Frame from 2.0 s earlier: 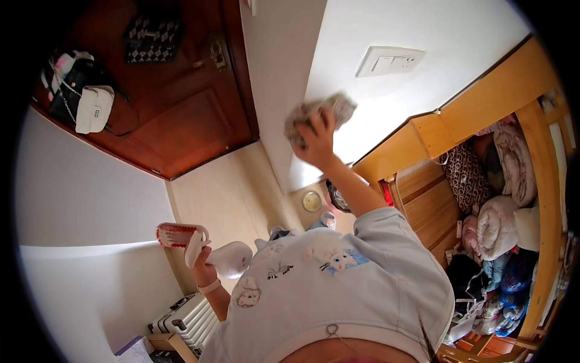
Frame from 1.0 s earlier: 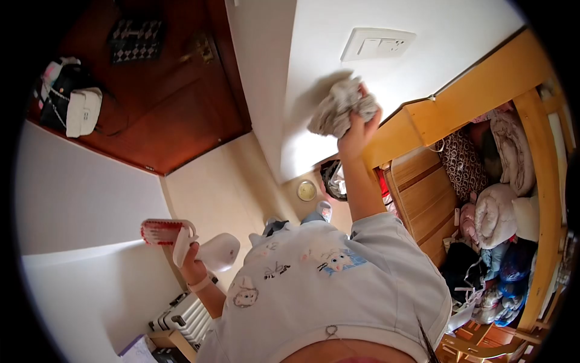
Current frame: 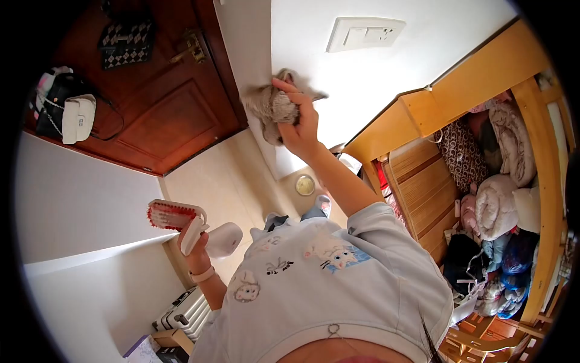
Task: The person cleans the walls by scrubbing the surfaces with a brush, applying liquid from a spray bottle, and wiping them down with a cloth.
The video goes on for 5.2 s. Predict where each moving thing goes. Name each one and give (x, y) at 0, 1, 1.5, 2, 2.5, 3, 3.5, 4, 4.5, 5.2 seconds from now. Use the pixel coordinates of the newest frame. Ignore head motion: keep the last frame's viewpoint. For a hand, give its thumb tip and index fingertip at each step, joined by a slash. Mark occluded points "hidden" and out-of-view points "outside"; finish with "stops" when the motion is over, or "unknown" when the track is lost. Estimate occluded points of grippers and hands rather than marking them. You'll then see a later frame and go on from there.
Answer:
gray cleaning cloth: (277, 105) (276, 198) (306, 301) outside outside outside outside hidden hidden hidden
red and white scrub brush: (176, 215) (203, 276) outside outside outside outside outside outside outside outside
white spray bottle: (215, 240) (251, 280) (344, 350) outside outside outside outside outside outside outside
left hand: (204, 238)/(192, 219) (238, 290)/(206, 271) outside outside outside outside outside outside outside outside
right hand: (283, 114)/(284, 97) (285, 178)/(273, 180) (298, 281)/(290, 292) outside outside outside outside outside outside outside

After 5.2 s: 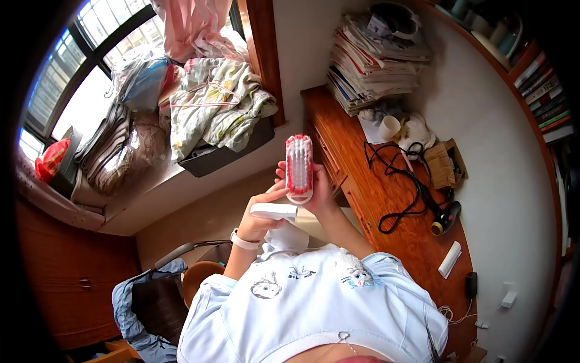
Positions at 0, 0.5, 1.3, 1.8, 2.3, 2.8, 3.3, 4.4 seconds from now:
red and white scrub brush: (299, 168) (275, 129) (298, 90) (302, 57) (291, 47) (289, 56) (290, 61) (294, 44)
white spray bottle: (284, 231) (243, 140) (279, 101) (264, 110) (261, 113) (259, 114) (268, 108) (267, 112)
left hand: (281, 223)/(290, 188) (254, 122)/(255, 114) (281, 88)/(282, 87) (263, 101)/(264, 93) (254, 109)/(254, 101) (253, 111)/(251, 103) (264, 104)/(262, 95) (262, 107)/(258, 99)
right hand: (310, 163)/(287, 158) (288, 120)/(265, 119) (306, 84)/(290, 87) (303, 54)/(303, 49) (286, 56)/(289, 41) (288, 64)/(285, 52) (291, 71)/(286, 57) (292, 54)/(291, 38)

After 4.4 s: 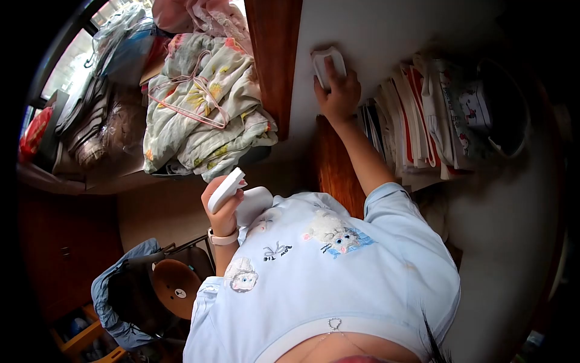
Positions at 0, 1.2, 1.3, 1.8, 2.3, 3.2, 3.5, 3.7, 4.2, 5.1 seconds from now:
red and white scrub brush: (328, 66) (321, 67) (320, 66) (330, 72) (329, 96) (333, 71) (327, 71) (340, 75) (332, 73) (333, 68)
white spray bottle: (246, 201) (362, 193) stops
gray bin with floral bedding: (207, 107) (207, 107) (206, 109) (207, 97) (248, 55) stops
left hand: (238, 197)/(235, 179) (282, 158)/(290, 138) (256, 151)/(266, 137) (236, 146)/(236, 115) (227, 139)/(230, 120) (286, 36)/(260, 6) (289, 37)/(266, 5) (289, 37)/(265, 6) stops
right hand: (319, 80)/(326, 59) (322, 84)/(316, 62) (318, 83)/(313, 59) (328, 89)/(327, 63) (316, 100)/(338, 93) (306, 79)/(329, 67) (305, 81)/(325, 65) (317, 82)/(340, 72) (313, 81)/(336, 69) (313, 77)/(337, 67)

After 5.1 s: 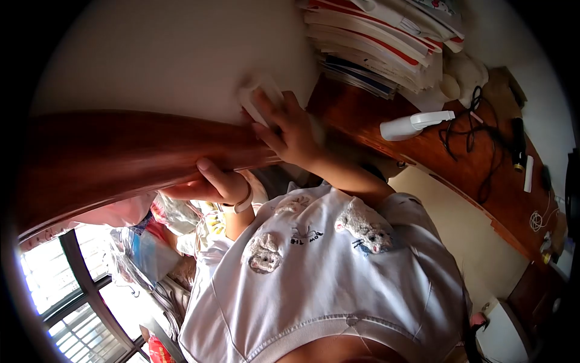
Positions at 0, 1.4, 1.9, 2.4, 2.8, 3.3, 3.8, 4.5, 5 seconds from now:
red and white scrub brush: (260, 99) (279, 97) (269, 96) (277, 110) (277, 108) (266, 109) (261, 105) (273, 98) (267, 100)
right hand: (261, 127)/(261, 95) (274, 128)/(272, 96) (263, 130)/(255, 99) (275, 139)/(269, 106) (267, 133)/(259, 100) (263, 136)/(257, 107) (265, 134)/(254, 107) (272, 134)/(260, 111) (269, 129)/(255, 103)

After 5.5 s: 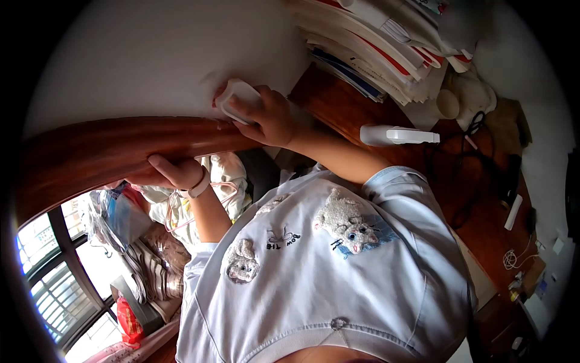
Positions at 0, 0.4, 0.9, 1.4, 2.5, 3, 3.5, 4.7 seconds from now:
gray cleaning cloth: hidden hidden hidden hidden hidden hidden (495, 359) (517, 289)
red and white scrub brush: (237, 100) (268, 118) (237, 83) (230, 107) (332, 110) stops
right hand: (239, 124)/(226, 105) (263, 104)/(275, 85) (229, 103)/(238, 78) (224, 121)/(227, 98) (346, 130)/(323, 131) (342, 191)/(336, 191) (425, 290)/(423, 290) (442, 331)/(442, 330)

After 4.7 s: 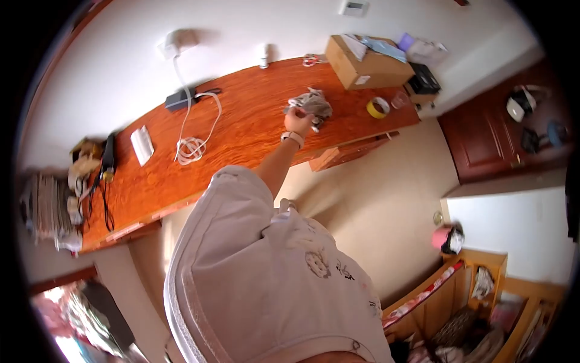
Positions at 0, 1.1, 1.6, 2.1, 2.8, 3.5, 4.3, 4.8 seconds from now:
gray cleaning cloth: (310, 106) (160, 289) (107, 283) (78, 288) (64, 257) (66, 266) (85, 270) (54, 275)
left hand: (311, 116)/(304, 112) (159, 322)/(152, 312) (110, 309)/(105, 307) (85, 306)/(81, 303) (77, 306)/(71, 300) (67, 288)/(64, 281) (74, 293)/(73, 290) (75, 294)/(73, 290)
right hand: (356, 266)/(354, 266) (161, 295)/(161, 293) (108, 291)/(105, 288) (75, 299)/(72, 297) (62, 274)/(58, 267) (55, 269)/(53, 264) (74, 271)/(75, 271) (48, 281)/(47, 279)

